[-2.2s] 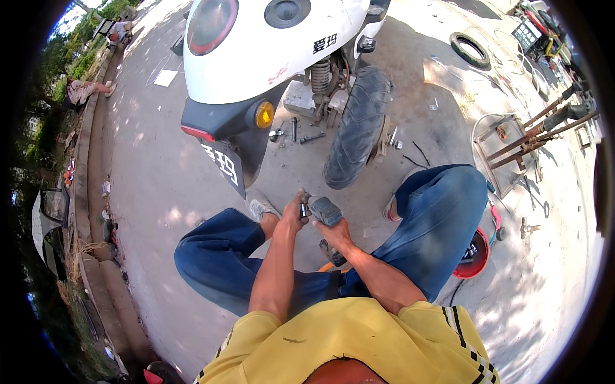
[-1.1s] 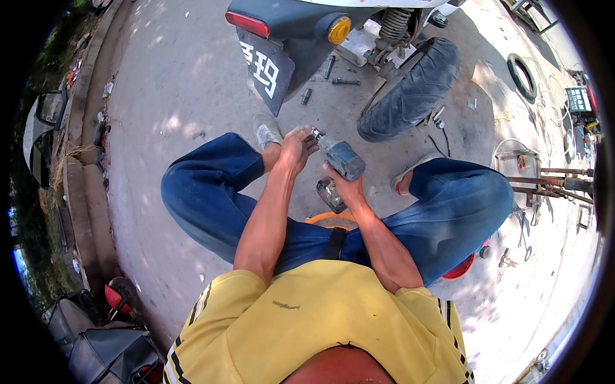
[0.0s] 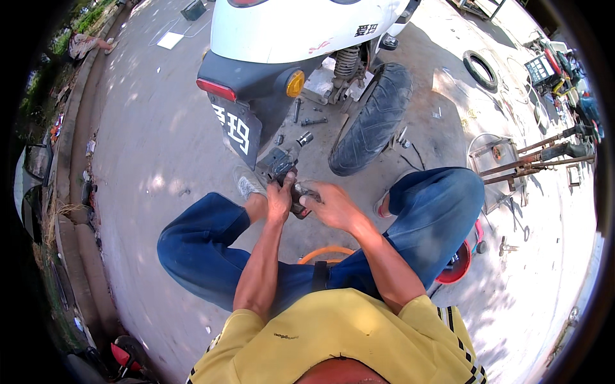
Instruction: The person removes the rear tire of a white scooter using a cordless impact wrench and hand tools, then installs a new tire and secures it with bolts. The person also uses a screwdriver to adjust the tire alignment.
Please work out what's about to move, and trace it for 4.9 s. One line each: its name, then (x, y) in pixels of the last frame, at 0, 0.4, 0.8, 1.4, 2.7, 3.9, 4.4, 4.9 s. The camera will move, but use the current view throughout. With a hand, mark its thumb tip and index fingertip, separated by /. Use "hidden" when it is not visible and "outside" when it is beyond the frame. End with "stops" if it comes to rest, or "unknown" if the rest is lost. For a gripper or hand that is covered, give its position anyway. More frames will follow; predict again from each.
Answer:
cordless impact wrench: (281, 171) (298, 126) (299, 104) (309, 94) (302, 115) (309, 102) (336, 89) (336, 89)
chrome wrench socket: (305, 139) (312, 107) (313, 102) (315, 108) (314, 115) hidden hidden hidden
scooter rear wheel with black tire: (372, 120) (372, 120) (372, 122) (373, 120) (371, 115) (371, 113) (367, 114) (394, 122)
left hand: (291, 173)/(293, 171) (282, 127)/(287, 128) (278, 112)/(282, 115) (299, 109)/(295, 91) (289, 116)/(283, 102) (298, 123)/(278, 110) (349, 176)/(327, 151) (360, 157)/(314, 126)
right hand: (308, 198)/(307, 183) (411, 80)/(421, 74) (390, 77)/(408, 80) (388, 68)/(403, 72) (372, 65)/(400, 69) (410, 65)/(422, 73) (424, 88)/(433, 84) (440, 104)/(454, 96)

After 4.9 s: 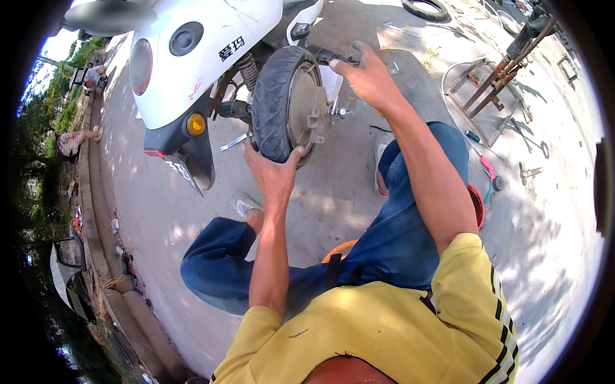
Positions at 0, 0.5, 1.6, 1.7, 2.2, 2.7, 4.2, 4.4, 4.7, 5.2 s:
scooter rear wheel with black tire: (288, 106) (293, 105) (294, 108) (298, 108) (297, 108) (289, 105) (306, 86) (304, 87) (294, 100) (275, 113)
long screwdriver with teal handle: (477, 140) (477, 140) (477, 140) (477, 140) (477, 140) (477, 140) hidden (476, 161) (519, 150) (353, 149)
left hand: (300, 147)/(250, 139) (287, 134)/(253, 130) (283, 106)/(244, 92) (281, 102)/(243, 89) (273, 97)/(241, 86) (287, 94)/(246, 80) (284, 101)/(245, 94) (286, 98)/(243, 92) (292, 99)/(253, 86) (281, 145)/(254, 129)
right hand: (336, 62)/(361, 44) (336, 68)/(356, 48) (452, 52)/(461, 35) (497, 105)/(508, 92) (444, 251)/(456, 257) (451, 237)/(450, 241) (481, 150)/(485, 152) (472, 156)/(470, 155) (522, 148)/(516, 138) (340, 160)/(345, 164)

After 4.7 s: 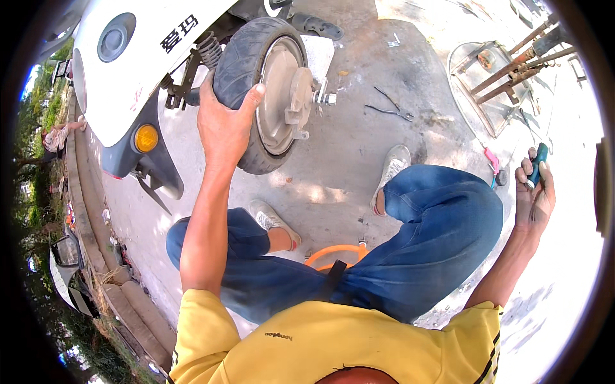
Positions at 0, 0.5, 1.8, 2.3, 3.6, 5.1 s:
long screwdriver with teal handle: (537, 165) (337, 156) (319, 160) (314, 155) (345, 201) (327, 248)
left hand: (262, 89)/(214, 76) (254, 146)/(222, 125) (270, 165)/(236, 137) (265, 150)/(238, 130) (260, 153)/(236, 125) (271, 142)/(230, 129)
right hand: (541, 164)/(535, 149) (327, 160)/(333, 163) (318, 153)/(320, 161) (320, 154)/(327, 159) (338, 201)/(349, 201) (331, 247)/(340, 224)

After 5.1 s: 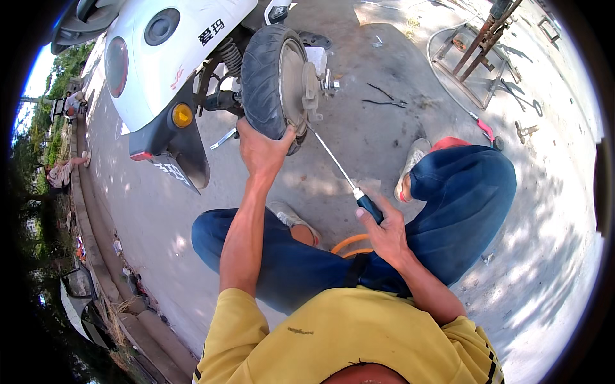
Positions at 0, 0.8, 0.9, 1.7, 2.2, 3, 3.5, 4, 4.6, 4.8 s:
scooter rear wheel with black tire: (276, 86) (277, 89) (277, 89) (273, 84) (277, 85) (266, 101) (267, 101) (273, 96) (275, 87) (276, 85)
long screwdriver with teal handle: (358, 194) (360, 195) (361, 195) (350, 180) (365, 188) (359, 189) (360, 190) (363, 200) (369, 190) (369, 186)
left hand: (291, 128)/(252, 120) (283, 120)/(250, 113) (290, 124)/(252, 112) (297, 130)/(255, 112) (297, 133)/(253, 117) (301, 144)/(264, 142) (300, 145)/(264, 139) (300, 142)/(259, 139) (293, 128)/(248, 103) (292, 123)/(254, 98)
right hand: (359, 210)/(363, 190) (362, 209)/(364, 191) (362, 210)/(365, 191) (357, 198)/(358, 177) (368, 202)/(370, 189) (363, 202)/(364, 192) (364, 204)/(364, 188) (369, 214)/(367, 195) (376, 207)/(374, 182) (376, 204)/(374, 180)

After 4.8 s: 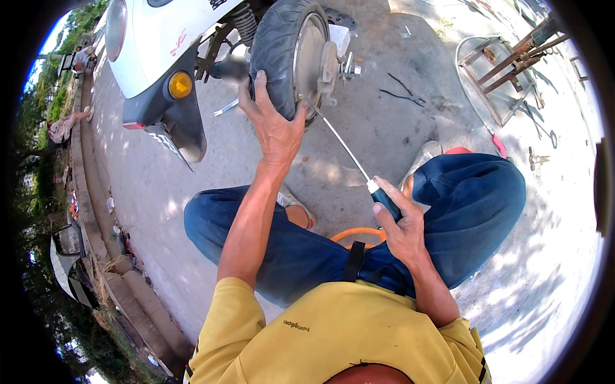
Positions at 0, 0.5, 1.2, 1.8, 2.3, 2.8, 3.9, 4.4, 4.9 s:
scooter rear wheel with black tire: (290, 61) (291, 61) (290, 58) (307, 61) (307, 61) (305, 59) (303, 57) (290, 47) (288, 59)
long screwdriver with teal handle: (373, 186) (378, 176) (380, 169) (368, 147) (356, 134) (358, 131) (367, 129) (382, 142) (391, 138)
left hand: (301, 104)/(263, 72) (299, 93)/(299, 81) (298, 91)/(298, 84) (291, 91)/(293, 81) (291, 89)/(293, 81) (291, 89)/(292, 80) (296, 95)/(297, 87) (306, 88)/(301, 90) (311, 85)/(308, 78)
right hand: (377, 207)/(380, 181) (382, 197)/(386, 170) (387, 191)/(389, 162) (378, 190)/(381, 165) (364, 194)/(369, 177) (367, 190)/(370, 178) (383, 181)/(386, 147) (399, 170)/(394, 133) (410, 159)/(398, 126)

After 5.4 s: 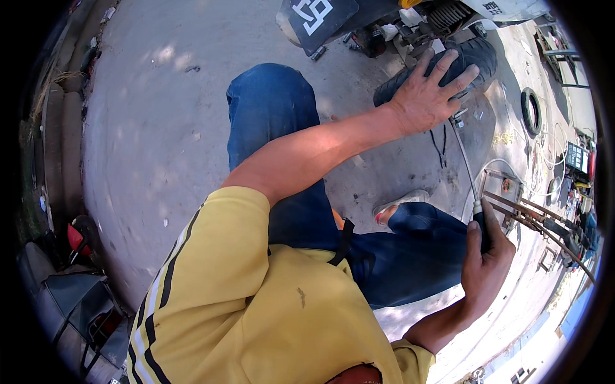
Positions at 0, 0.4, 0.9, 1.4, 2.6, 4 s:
left hand: (447, 105)/(443, 103) (458, 112)/(453, 105) (456, 116)/(454, 108) (455, 117)/(456, 106) (457, 114)/(454, 104) (449, 106)/(446, 99)

